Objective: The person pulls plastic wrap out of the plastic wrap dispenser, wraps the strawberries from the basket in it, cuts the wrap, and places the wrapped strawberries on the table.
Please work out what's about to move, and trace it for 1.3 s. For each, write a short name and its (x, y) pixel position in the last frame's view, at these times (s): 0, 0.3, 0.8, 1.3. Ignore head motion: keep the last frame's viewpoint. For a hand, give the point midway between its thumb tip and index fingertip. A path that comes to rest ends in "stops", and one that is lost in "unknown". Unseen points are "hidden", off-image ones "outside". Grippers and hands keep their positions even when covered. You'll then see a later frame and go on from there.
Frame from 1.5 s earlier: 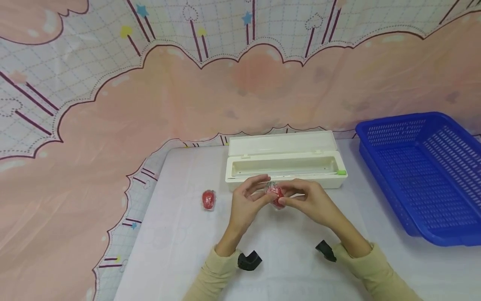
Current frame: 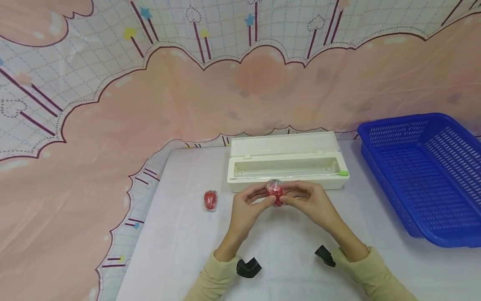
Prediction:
plastic-wrapped red strawberry: (275, 192) (269, 194) (247, 198) (231, 200)
left hand: (267, 191) (261, 193) (240, 197) (225, 198)
right hand: (275, 194) (275, 194) (282, 193) (293, 194)

